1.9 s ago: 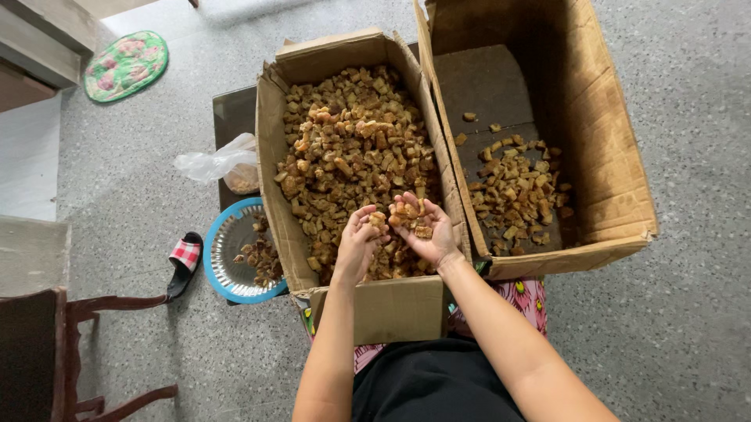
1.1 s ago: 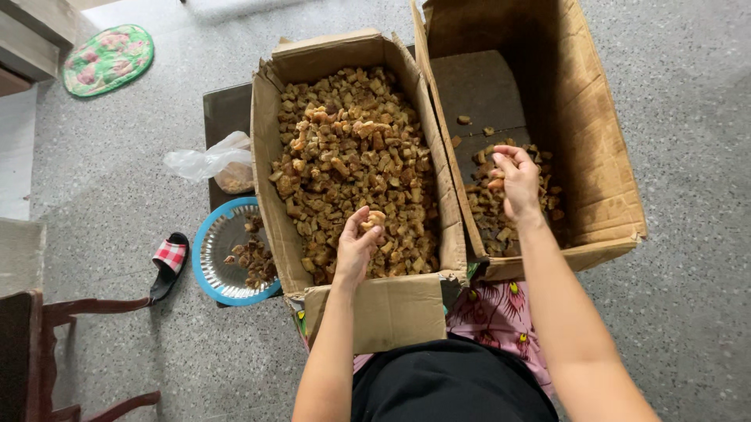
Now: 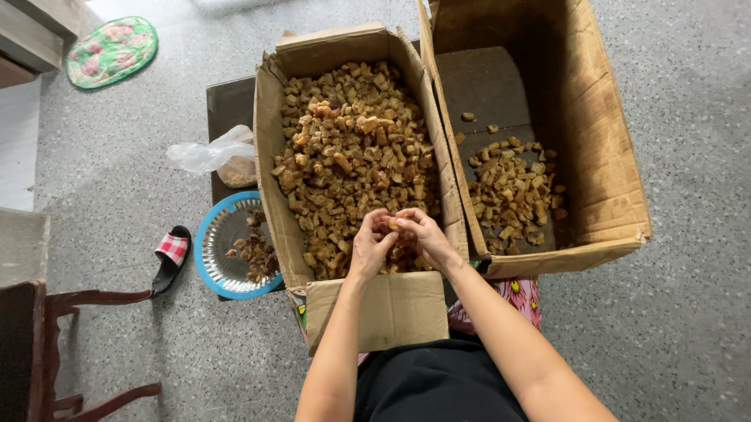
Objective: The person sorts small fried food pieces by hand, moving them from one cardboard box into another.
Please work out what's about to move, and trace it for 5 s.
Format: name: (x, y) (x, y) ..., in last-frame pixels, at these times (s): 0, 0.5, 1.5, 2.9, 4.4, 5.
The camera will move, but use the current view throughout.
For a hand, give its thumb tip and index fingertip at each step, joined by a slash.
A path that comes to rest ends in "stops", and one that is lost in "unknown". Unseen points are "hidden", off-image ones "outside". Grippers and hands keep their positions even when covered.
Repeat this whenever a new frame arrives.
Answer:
left hand: (396, 234)/(385, 210) (393, 228)/(387, 215) (376, 221)/(381, 210) (385, 228)/(384, 209) (391, 232)/(390, 213) (392, 228)/(389, 220)
right hand: (401, 220)/(398, 217) (407, 224)/(399, 216) (420, 215)/(404, 209) (407, 216)/(397, 220) stops

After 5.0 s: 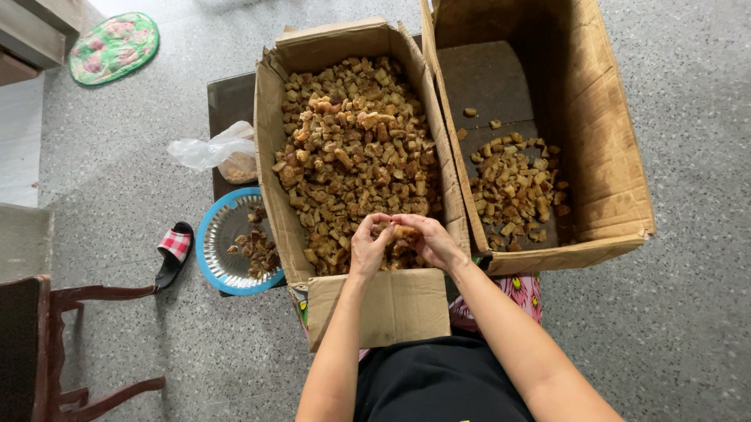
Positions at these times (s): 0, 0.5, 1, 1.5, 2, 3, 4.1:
small cluster of fried food pieces: (399, 231) (401, 224) (399, 224) (412, 227) (482, 179) hidden hidden
left hand: (392, 226)/(389, 218) (400, 229)/(392, 218) (369, 217)/(379, 213) (389, 214)/(394, 197) (320, 222)/(314, 212) (370, 213)/(377, 214) (385, 217)/(382, 213)
right hand: (407, 218)/(395, 217) (408, 216)/(403, 219) (412, 216)/(401, 213) (427, 197)/(403, 208) (487, 162)/(480, 160) (398, 211)/(384, 213) (401, 217)/(395, 209)

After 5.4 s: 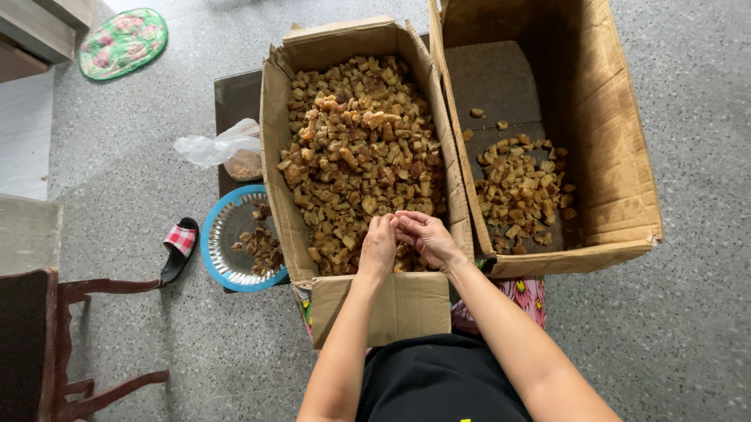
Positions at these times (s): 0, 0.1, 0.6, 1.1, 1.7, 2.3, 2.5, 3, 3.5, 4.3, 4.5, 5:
handful of golden fried food pieces: (397, 223) (397, 223) (416, 225) (426, 222) (431, 228) (433, 218) (430, 219) (430, 218) (425, 220) (407, 218) stops
large clump of fried food pieces: (324, 117) (324, 117) (324, 117) (324, 117) (339, 109) (311, 150) (311, 150) (323, 160) (320, 176) (320, 166) stops
left hand: (394, 221)/(394, 218) (393, 221)/(394, 220) (395, 217)/(400, 210) (370, 171)/(368, 156) (361, 135)/(326, 111) (414, 219)/(399, 189) (367, 187)/(370, 172) (323, 164)/(319, 160) (375, 197)/(365, 181) (391, 206)/(391, 193) (390, 205)/(393, 196) (378, 207)/(379, 193)
right hand: (407, 217)/(398, 213) (407, 218)/(398, 214) (422, 203)/(409, 209) (429, 196)/(417, 208) (438, 206)/(423, 212) (440, 195)/(431, 199) (431, 200)/(425, 201) (433, 197)/(426, 204) (426, 195)/(414, 201) (415, 196)/(396, 198) (423, 194)/(404, 193) (418, 195)/(405, 196)

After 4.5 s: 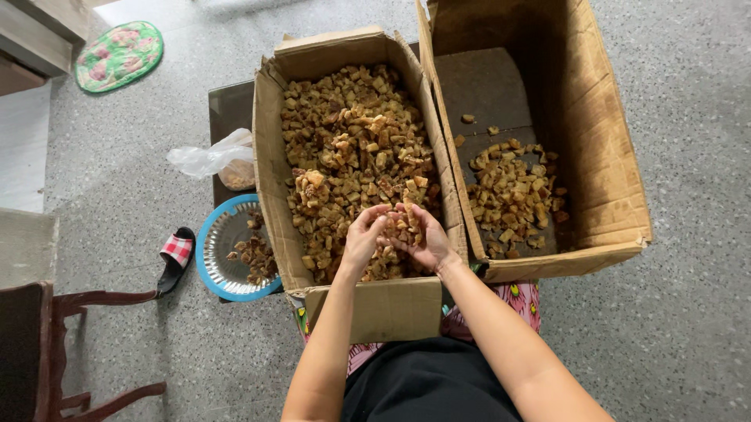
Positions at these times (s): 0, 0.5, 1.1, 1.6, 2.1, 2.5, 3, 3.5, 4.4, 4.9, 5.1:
left hand: (383, 218)/(386, 208) (371, 220)/(372, 205) (376, 221)/(380, 212) (382, 220)/(384, 213) (376, 219)/(383, 215) (382, 221)/(377, 220) (354, 213)/(367, 216) (385, 226)/(379, 210) (368, 217)/(380, 223) (385, 222)/(388, 219) (390, 224)/(389, 223)
right hand: (416, 207)/(397, 205) (411, 207)/(398, 208) (394, 224)/(390, 220) (395, 226)/(389, 226) (398, 224)/(390, 220) (389, 234)/(386, 220) (406, 222)/(403, 221) (407, 216)/(402, 210) (405, 221)/(396, 216) stops

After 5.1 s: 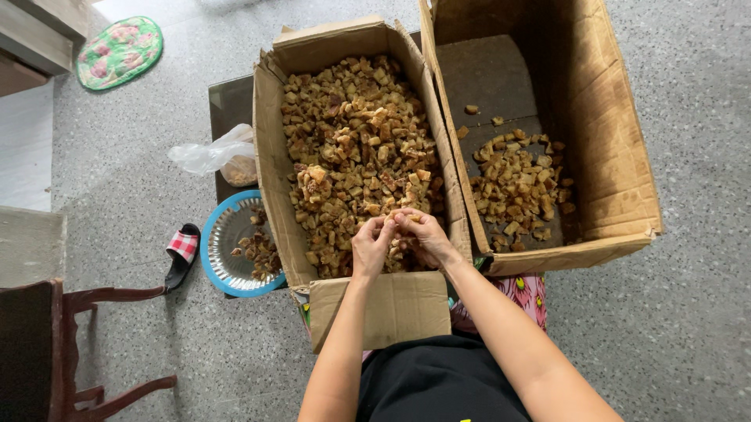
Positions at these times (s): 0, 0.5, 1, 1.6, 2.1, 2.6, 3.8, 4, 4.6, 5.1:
handful of golden fried food pieces: (399, 230) (396, 229) (411, 221) (410, 222) (515, 157) hidden hidden hidden hidden hidden
small fried food piece: hidden hidden hidden hidden hidden (370, 239) (398, 220) stops
left hand: (390, 221)/(390, 221) (377, 218)/(389, 222) (359, 206)/(363, 199) (348, 211)/(350, 196) (358, 235)/(351, 217) (370, 250)/(372, 226) (396, 224)/(396, 222) (396, 224)/(395, 219) (394, 224)/(395, 219) (404, 229)/(399, 223)
right hand: (401, 216)/(395, 216) (400, 216)/(393, 218) (419, 204)/(407, 201) (419, 196)/(402, 197) (533, 131)/(517, 134) (451, 175)/(453, 163) (407, 213)/(400, 218) (407, 213)/(399, 220) (409, 211)/(399, 218) (399, 217)/(399, 220)

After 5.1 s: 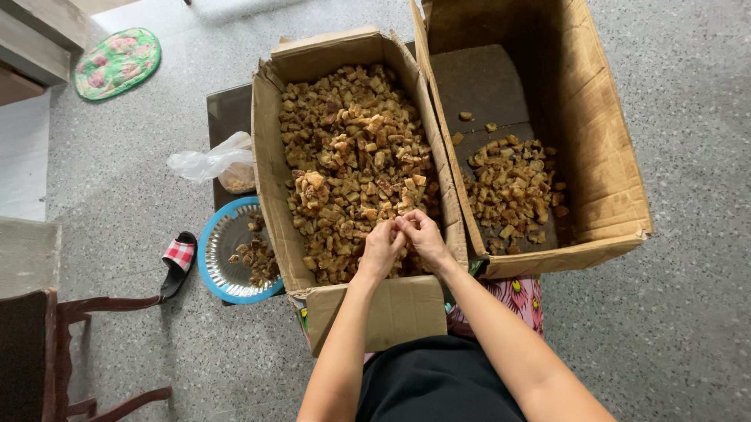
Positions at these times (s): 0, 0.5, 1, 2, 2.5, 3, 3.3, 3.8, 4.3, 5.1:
small fried food piece: (398, 225) (416, 208) hidden hidden hidden hidden hidden hidden hidden hidden
small cluster of fried food pieces: hidden (381, 247) (389, 217) (389, 231) (394, 226) (391, 224) (401, 229) (399, 230) (389, 226) (397, 231)
left hand: (403, 231)/(398, 225) (378, 251)/(380, 250) (374, 205)/(388, 201) (378, 223)/(393, 221) (385, 231)/(381, 213) (390, 230)/(389, 216) (387, 228)/(393, 216) (390, 230)/(386, 216) (377, 227)/(374, 210) (377, 226)/(390, 221)
right hand: (398, 219)/(398, 223) (411, 204)/(421, 209) (403, 192)/(387, 205) (410, 212)/(398, 220) (421, 204)/(410, 215) (397, 225)/(392, 221) (410, 216)/(402, 220) (417, 209)/(409, 220) (400, 224)/(393, 221) (406, 223)/(396, 217)

